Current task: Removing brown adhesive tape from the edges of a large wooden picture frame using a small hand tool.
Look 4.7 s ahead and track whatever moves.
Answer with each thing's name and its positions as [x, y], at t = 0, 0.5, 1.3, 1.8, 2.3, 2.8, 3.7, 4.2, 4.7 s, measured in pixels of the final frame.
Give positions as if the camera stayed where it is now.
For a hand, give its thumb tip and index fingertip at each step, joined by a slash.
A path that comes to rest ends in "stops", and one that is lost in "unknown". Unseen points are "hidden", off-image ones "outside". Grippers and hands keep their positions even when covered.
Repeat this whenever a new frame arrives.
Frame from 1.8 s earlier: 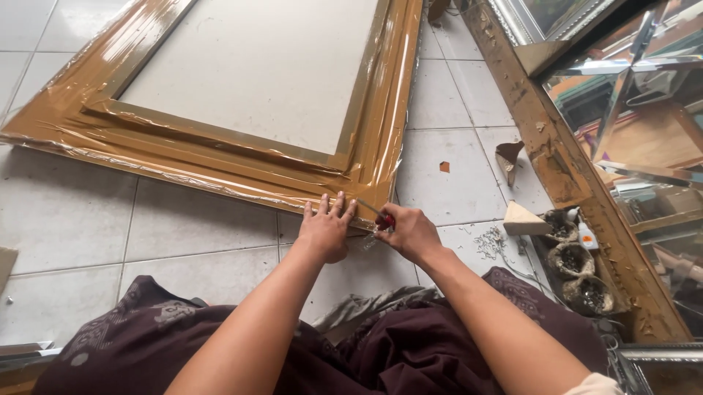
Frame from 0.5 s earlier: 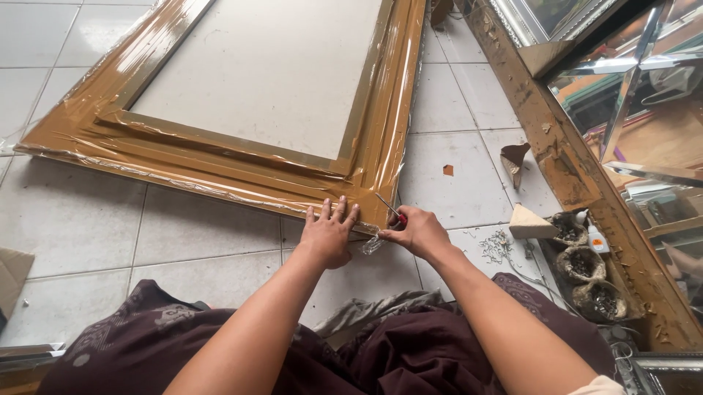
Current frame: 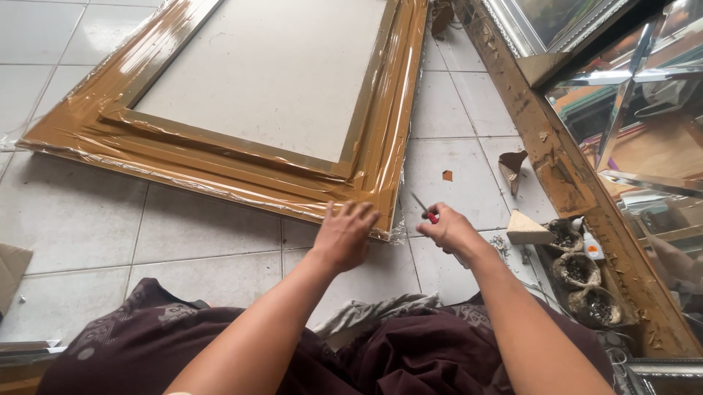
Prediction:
red-handled screwdriver: [429, 214] [407, 243] [401, 241] [395, 247] [440, 191] [386, 214] [384, 212] [390, 209] [384, 217]
left hand: [361, 244]/[377, 213] [339, 224]/[326, 184] stops
right hand: [421, 228]/[428, 218] [417, 242]/[407, 239] [399, 251]/[391, 243] [396, 247]/[393, 264] [427, 184]/[421, 204] [381, 221]/[386, 227] [380, 220]/[386, 226] [380, 222]/[384, 223] [378, 226]/[385, 229]

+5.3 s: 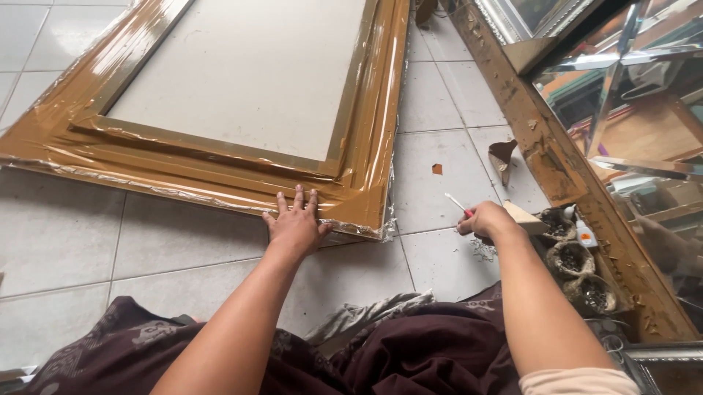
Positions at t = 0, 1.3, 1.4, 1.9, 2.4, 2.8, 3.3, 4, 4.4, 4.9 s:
red-handled screwdriver: [467, 212] [388, 205] [402, 201] [414, 199] [420, 202] [419, 227] stops
left hand: [328, 226]/[314, 193] [295, 151]/[278, 151] [301, 155]/[286, 153] [313, 168]/[294, 162] [336, 244]/[323, 212] [326, 255]/[322, 214] [324, 255]/[322, 214] stops
right hand: [460, 229]/[463, 226] [382, 231]/[383, 199] [396, 232]/[396, 193] [405, 229]/[411, 191] [421, 212]/[422, 208] [425, 225]/[418, 221] [425, 233]/[417, 226] [426, 236]/[417, 228] [418, 232]/[411, 226] [418, 225]/[416, 253]

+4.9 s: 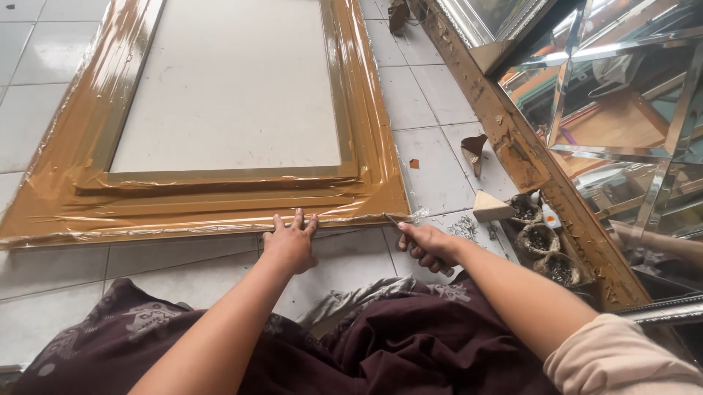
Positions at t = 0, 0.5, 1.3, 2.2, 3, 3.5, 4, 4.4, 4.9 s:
red-handled screwdriver: [402, 228] [420, 191] [391, 203] [447, 188] [390, 225] [392, 222] [386, 227] [383, 231] [393, 207]
left hand: [315, 262]/[313, 219] [313, 261]/[311, 220] [316, 259]/[311, 220] [339, 191]/[327, 210] [326, 232]/[316, 190] [323, 227]/[313, 193] stops
right hand: [403, 222]/[404, 249] [400, 184]/[406, 202] [387, 214]/[387, 214] [431, 200]/[440, 204] [391, 232]/[387, 222] [396, 229]/[390, 225] [388, 237]/[383, 226] [376, 234]/[386, 251] [390, 216]/[399, 221]

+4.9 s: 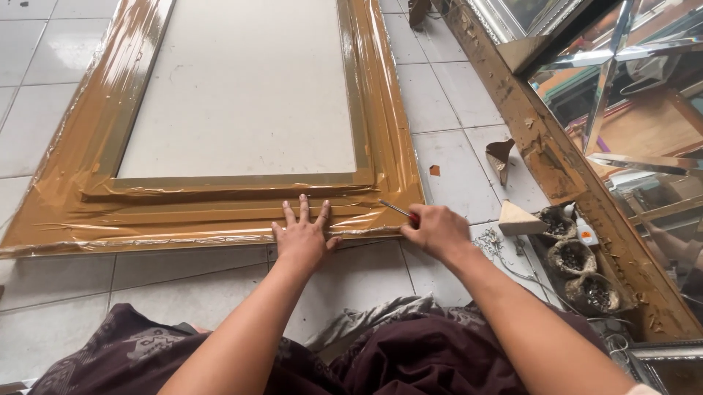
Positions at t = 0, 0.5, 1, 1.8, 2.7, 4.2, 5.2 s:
red-handled screwdriver: [410, 216] [389, 212] [413, 189] [487, 214] [457, 208] [396, 232] [396, 239]
right hand: [406, 226]/[416, 231] [385, 220]/[387, 219] [400, 188]/[397, 194] [472, 210]/[477, 227] [450, 214]/[446, 220] [398, 243]/[386, 233] [400, 253]/[382, 231]

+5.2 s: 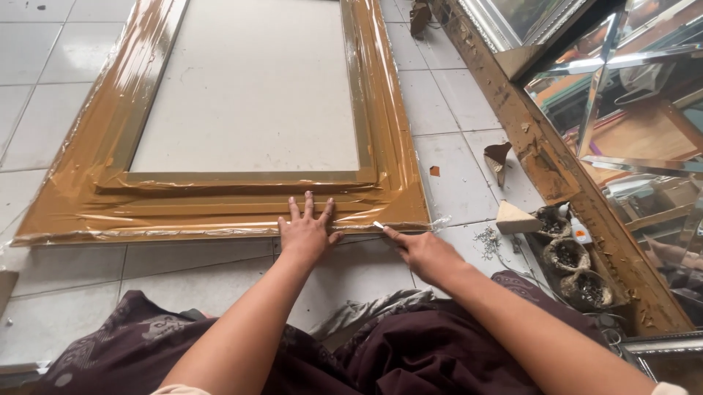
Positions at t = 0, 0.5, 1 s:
right hand: [400, 250]/[383, 229] [402, 247]/[385, 229] [396, 234]/[400, 238]

